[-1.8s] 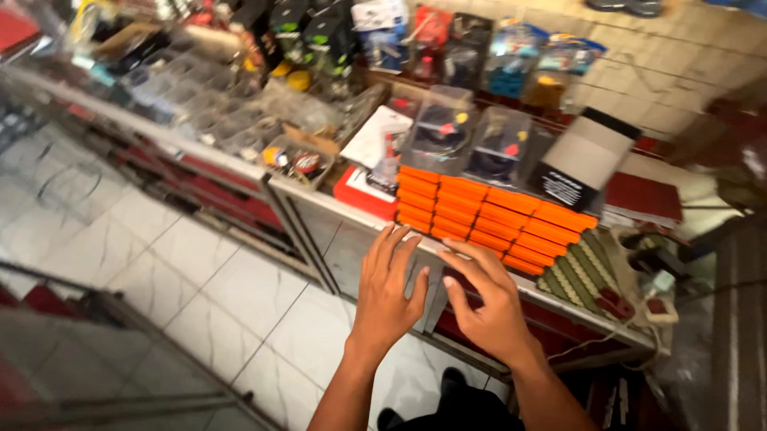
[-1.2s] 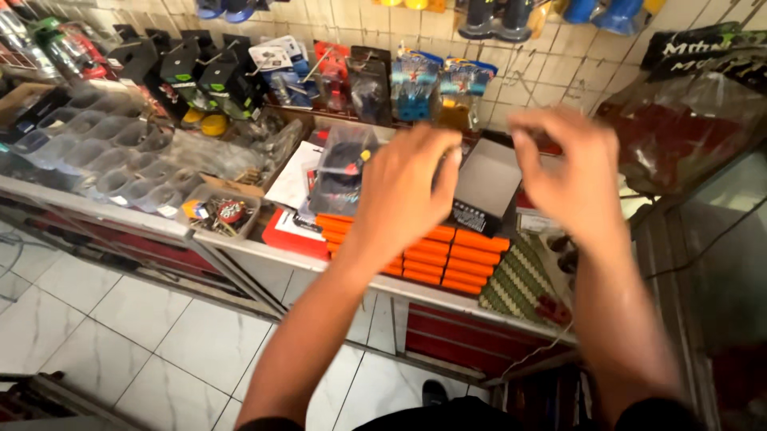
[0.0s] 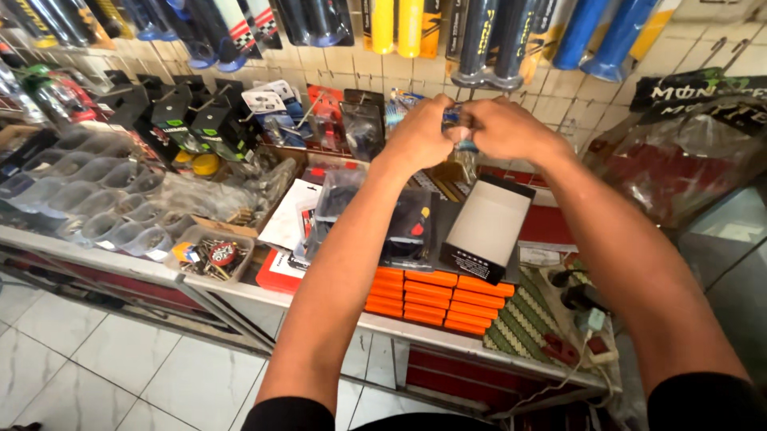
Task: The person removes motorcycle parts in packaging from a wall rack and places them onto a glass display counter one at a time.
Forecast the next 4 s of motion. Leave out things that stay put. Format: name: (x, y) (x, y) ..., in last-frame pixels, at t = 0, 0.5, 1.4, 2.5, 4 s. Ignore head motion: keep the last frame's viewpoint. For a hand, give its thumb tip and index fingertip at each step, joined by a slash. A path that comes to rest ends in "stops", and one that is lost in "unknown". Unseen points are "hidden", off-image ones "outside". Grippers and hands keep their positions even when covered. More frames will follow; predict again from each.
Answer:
yellow parts packet with light-blue star header: (455, 146) (460, 150) (461, 188) outside outside
left hand: (466, 132)/(450, 107) (469, 126)/(461, 122) (442, 211)/(425, 195) outside unknown
right hand: (469, 133)/(468, 128) (467, 126)/(473, 126) (472, 220)/(473, 182) outside unknown

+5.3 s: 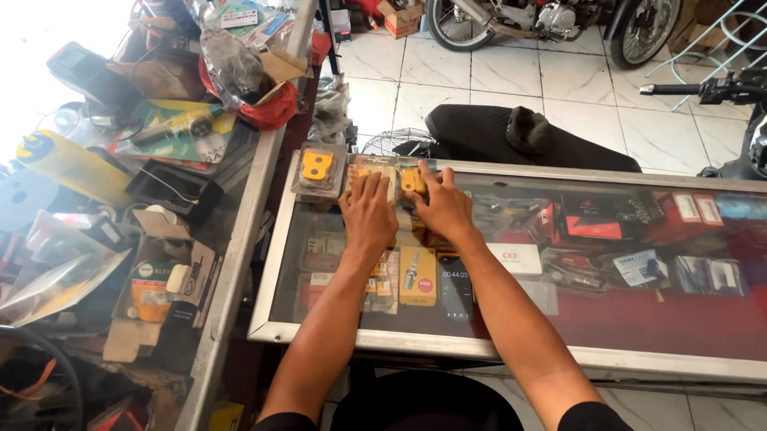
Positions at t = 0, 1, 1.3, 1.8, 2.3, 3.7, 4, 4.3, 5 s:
left hand: (390, 206)/(386, 179) (444, 259)/(442, 221) (486, 310)/(495, 266) outside outside unknown
right hand: (409, 197)/(421, 161) (449, 233)/(459, 200) (500, 292)/(517, 261) outside outside unknown

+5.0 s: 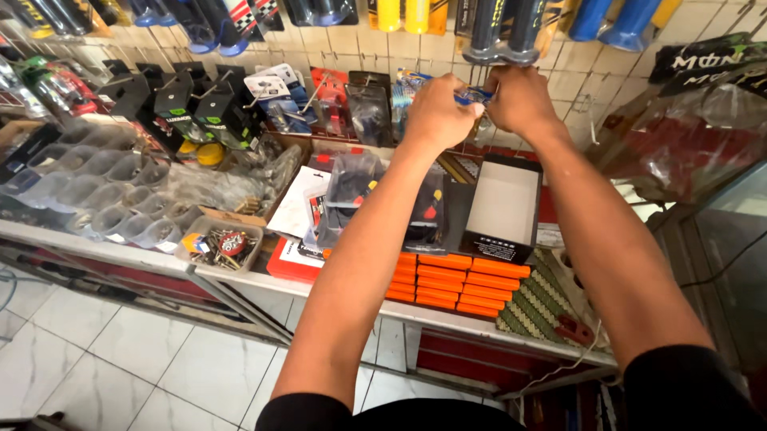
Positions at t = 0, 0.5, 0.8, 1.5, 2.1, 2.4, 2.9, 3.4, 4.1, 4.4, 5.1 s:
yellow parts packet with blue SPEED header: (476, 103) (487, 103) (485, 117) (466, 139) (460, 134) (461, 133) (463, 129) (457, 127) (295, 327) outside outside
left hand: (478, 107)/(462, 88) (483, 101)/(480, 103) (480, 105)/(472, 91) (472, 110)/(473, 100) (471, 113)/(469, 114) (470, 113)/(469, 110) (478, 111)/(474, 105) (466, 154)/(457, 115) (321, 335)/(310, 312) outside outside
right hand: (492, 98)/(491, 93) (494, 98)/(491, 94) (503, 104)/(492, 101) (494, 115)/(489, 113) (495, 114)/(487, 113) (495, 114)/(487, 111) (498, 105)/(492, 103) (510, 111)/(514, 96) (330, 334)/(326, 301) outside/(246, 422) outside

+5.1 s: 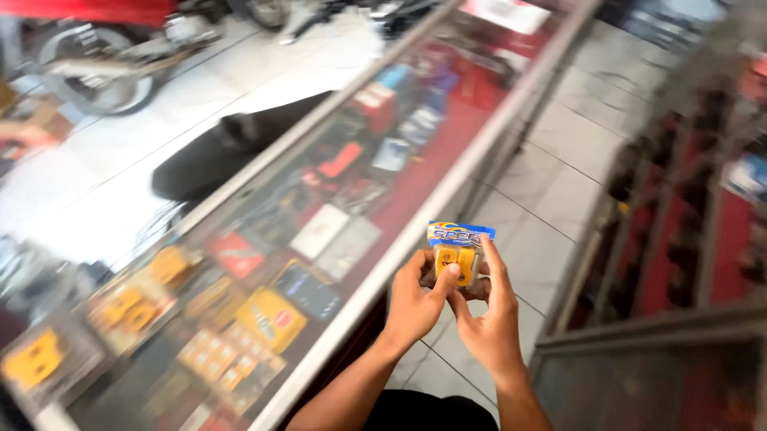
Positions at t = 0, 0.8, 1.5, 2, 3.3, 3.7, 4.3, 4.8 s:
yellow parts packet with blue SPEED header: (457, 254) (196, 261) (148, 257) (150, 258) (164, 249) hidden hidden hidden
left hand: (454, 265)/(450, 258) (228, 282)/(176, 273) (164, 270)/(147, 274) (163, 273)/(148, 277) (385, 252)/(376, 221) (576, 291)/(590, 265) outside outside
right hand: (448, 287)/(485, 236) (228, 283)/(195, 240) (182, 273)/(144, 231) (190, 269)/(168, 228) (390, 255)/(386, 225) (590, 304)/(603, 279) outside outside

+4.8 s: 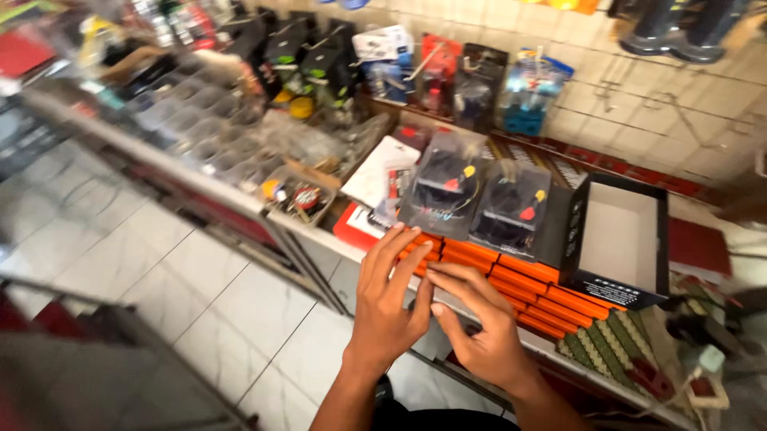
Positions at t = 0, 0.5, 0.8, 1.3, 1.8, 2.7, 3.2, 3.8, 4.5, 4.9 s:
blue parts packet with light-blue star header: (531, 93) (531, 93) (531, 93) (536, 104) (531, 104) (525, 98) (548, 54) (457, 191) (328, 316) outside
left hand: (426, 275)/(427, 244) (406, 201)/(412, 167) (440, 128)/(452, 96) (537, 47)/(536, 53) (550, 46)/(544, 49) (544, 51)/(549, 62) (518, 70)/(516, 69) (446, 207)/(456, 186) (301, 343)/(308, 331) outside
right hand: (436, 307)/(431, 274) (417, 272)/(426, 227) (491, 190)/(490, 153) (548, 103)/(558, 76) (549, 99)/(558, 71) (562, 61)/(556, 62) (586, 23)/(589, 12) (465, 216)/(473, 188) (335, 349)/(331, 313) outside

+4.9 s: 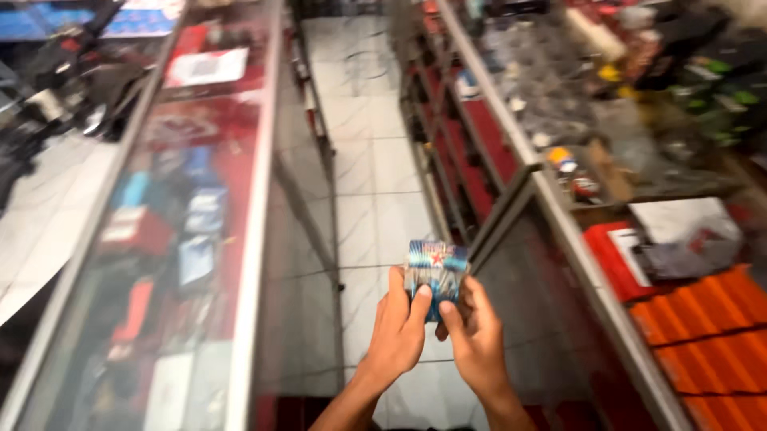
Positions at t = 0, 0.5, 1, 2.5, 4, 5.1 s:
blue parts packet with light-blue star header: (434, 277) (296, 292) (184, 366) outside outside outside
left hand: (423, 285)/(419, 277) (263, 320)/(271, 311) (140, 402)/(141, 412) outside outside (352, 306)/(333, 275)
right hand: (444, 303)/(451, 272) (297, 328)/(297, 291) (185, 420)/(159, 358) outside outside (366, 302)/(355, 269)

